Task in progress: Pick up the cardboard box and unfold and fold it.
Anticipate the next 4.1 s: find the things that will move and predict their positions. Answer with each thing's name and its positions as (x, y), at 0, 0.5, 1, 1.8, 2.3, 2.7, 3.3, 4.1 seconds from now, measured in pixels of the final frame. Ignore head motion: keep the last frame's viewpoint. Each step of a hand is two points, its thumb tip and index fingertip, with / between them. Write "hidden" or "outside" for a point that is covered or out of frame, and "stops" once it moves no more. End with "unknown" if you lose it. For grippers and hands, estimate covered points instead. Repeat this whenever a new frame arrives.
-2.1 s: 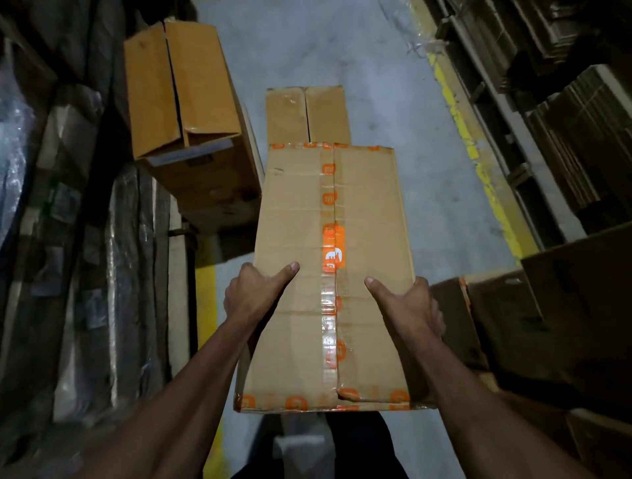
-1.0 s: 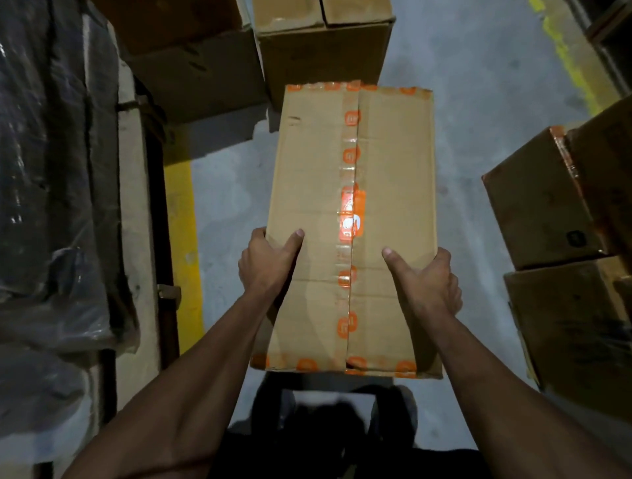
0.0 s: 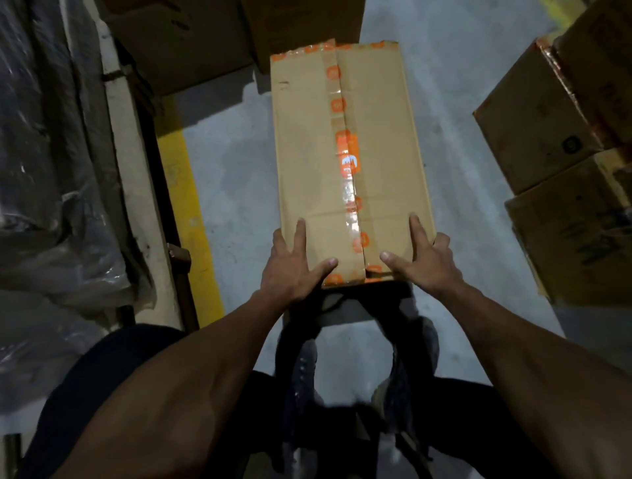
tan cardboard box with orange-printed tape: (350, 163) (351, 176) (345, 207) (358, 272) (374, 196) (383, 185) (369, 380) (363, 267)
left hand: (334, 257)/(297, 220) (326, 300)/(299, 236) (294, 256)/(265, 208) (294, 210)/(250, 84) (268, 313)/(258, 188) (289, 265)/(270, 154) (306, 170)/(242, 78) (305, 252)/(268, 247)
right hand: (381, 253)/(416, 214) (386, 296)/(414, 226) (380, 266)/(433, 211) (494, 124)/(535, 100) (460, 194)/(535, 102) (426, 290)/(527, 200) (541, 164)/(599, 97) (412, 266)/(451, 264)

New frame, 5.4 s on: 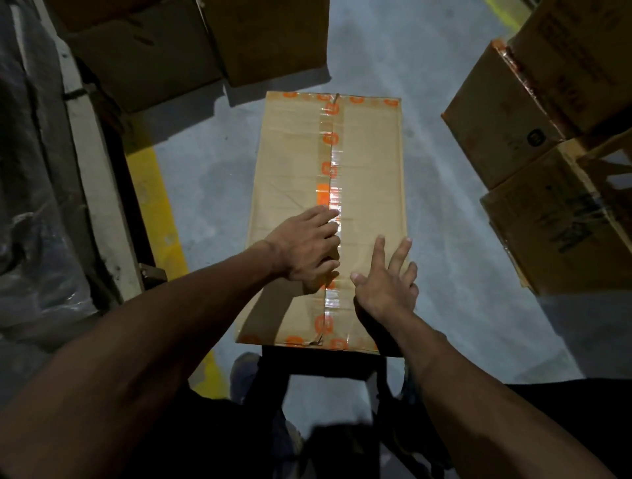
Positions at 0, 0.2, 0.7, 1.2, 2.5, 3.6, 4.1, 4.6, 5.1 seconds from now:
tan cardboard box with orange-printed tape: (328, 219) (326, 218) (296, 225) (317, 228) (348, 227) (309, 197) (313, 224) (304, 227) (307, 254)
left hand: (334, 265)/(317, 248) (336, 252)/(314, 239) (248, 240)/(238, 223) (254, 247)/(234, 253) (254, 247)/(235, 257) (311, 229)/(304, 233) (332, 335)/(309, 326) (318, 363)/(305, 349) (334, 291)/(317, 310)
right hand: (355, 271)/(383, 237) (354, 271)/(381, 236) (353, 270)/(382, 236) (353, 270)/(382, 235) (413, 244)/(435, 231) (410, 215)/(412, 228) (397, 245)/(415, 245) (398, 289)/(403, 278) (393, 284)/(414, 264)

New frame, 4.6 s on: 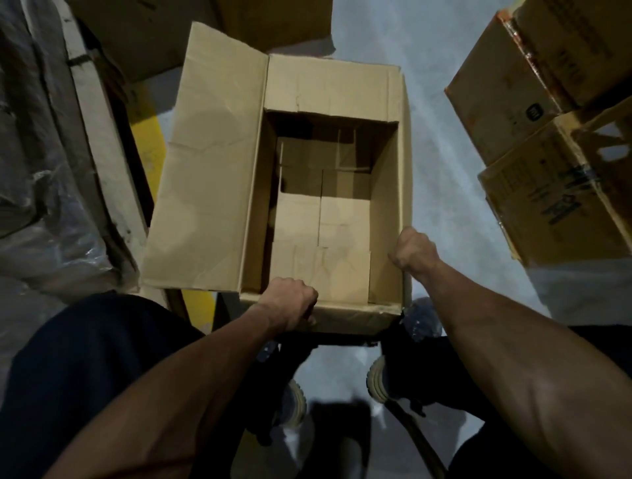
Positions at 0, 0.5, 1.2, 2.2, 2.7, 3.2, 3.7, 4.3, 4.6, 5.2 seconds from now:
tan cardboard box with orange-printed tape: (306, 193) (309, 220) (304, 189) (316, 179) (314, 180) (313, 192) (320, 187) (328, 175) (327, 182) (326, 183)
left hand: (317, 317)/(305, 305) (333, 251)/(317, 270) (318, 100)/(314, 105) (330, 76)/(321, 76) (275, 147)/(254, 117) (250, 218)/(223, 198) (243, 209)/(237, 202) (221, 194)/(205, 182) (296, 199)/(281, 153) (363, 286)/(359, 255)
right hand: (393, 254)/(398, 243) (389, 248)/(410, 231) (377, 172)/(402, 146) (371, 172)/(398, 144) (383, 183)/(410, 153) (382, 219)/(398, 217) (402, 199)/(410, 199) (441, 186)/(441, 185) (446, 179)/(448, 177) (454, 159)/(455, 152)

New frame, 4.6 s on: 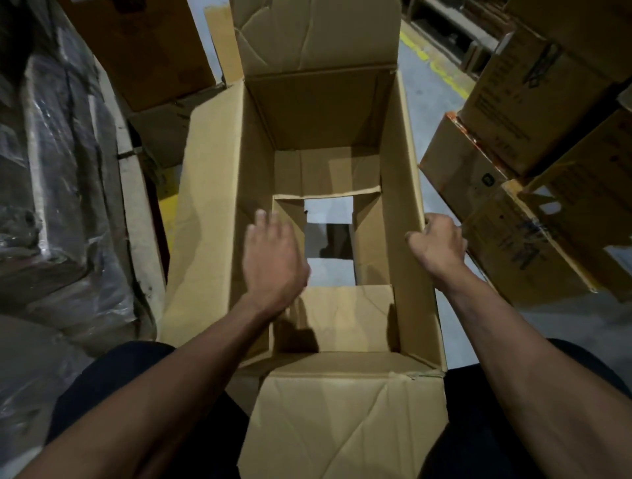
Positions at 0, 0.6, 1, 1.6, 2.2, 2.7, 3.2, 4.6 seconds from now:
tan cardboard box with orange-printed tape: (321, 237) (321, 239) (323, 235) (323, 214) (390, 208) (393, 247) (376, 218) outside
left hand: (297, 250)/(285, 217) (358, 329)/(354, 303) (371, 332)/(353, 343) (256, 221)/(209, 184) (302, 285)/(294, 233) (377, 346)/(334, 268) (326, 295)/(321, 274) outside
right hand: (410, 231)/(411, 229) (414, 216)/(414, 212) (415, 214)/(418, 206) (422, 218)/(421, 208) (429, 189)/(437, 185) (431, 187)/(442, 182) (389, 174)/(412, 168) outside

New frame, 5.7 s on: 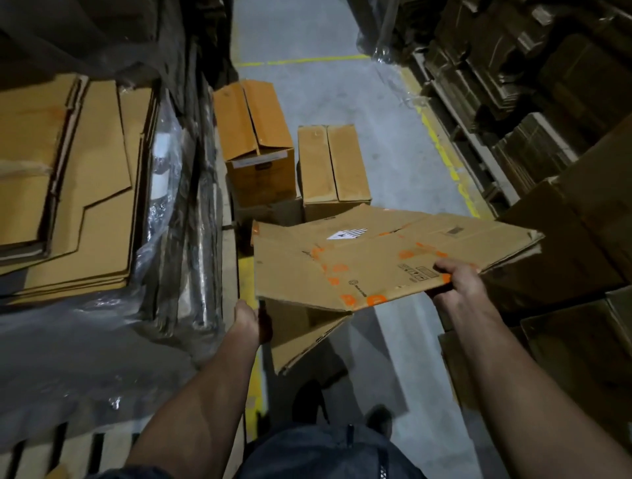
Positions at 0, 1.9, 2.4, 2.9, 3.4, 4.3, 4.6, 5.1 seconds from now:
tan cardboard box with orange-printed tape: (370, 262) (351, 291) (242, 223) (17, 108) outside outside outside outside
left hand: (238, 295)/(258, 307) (259, 286)/(257, 305) (80, 315)/(122, 319) outside outside outside outside outside
right hand: (428, 268)/(431, 262) (455, 367)/(440, 372) (428, 253)/(404, 272) (268, 130)/(257, 149) (148, 63)/(149, 86) (51, 112)/(71, 95) (36, 127)/(52, 111) (50, 114)/(56, 105)

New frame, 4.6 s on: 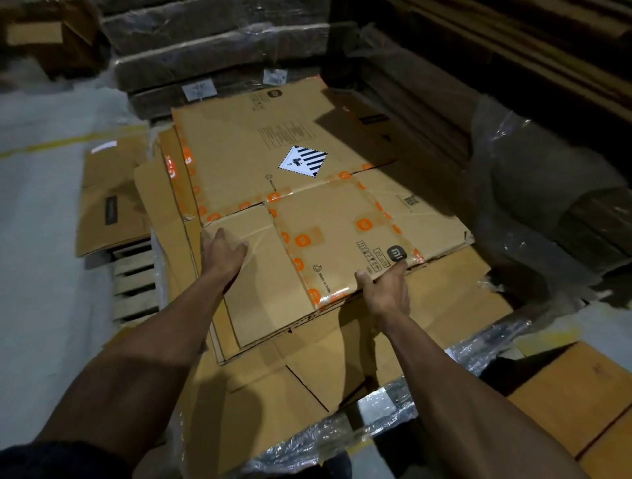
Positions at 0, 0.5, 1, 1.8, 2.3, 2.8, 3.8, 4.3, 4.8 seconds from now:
tan cardboard box with orange-printed tape: (311, 202) (303, 198) (294, 219) hidden hidden hidden hidden hidden hidden
orange-brown cardboard box: (581, 410) (581, 410) (581, 410) (601, 453) (575, 443) outside outside outside outside
left hand: (243, 240)/(220, 231) (272, 253)/(257, 240) (431, 383)/(427, 356) (565, 429)/(532, 392) (547, 424)/(521, 407) (539, 459)/(509, 442) outside outside outside
right hand: (361, 270)/(393, 263) (381, 279)/(401, 267) (498, 472)/(525, 471) outside (597, 476)/outside outside outside outside outside

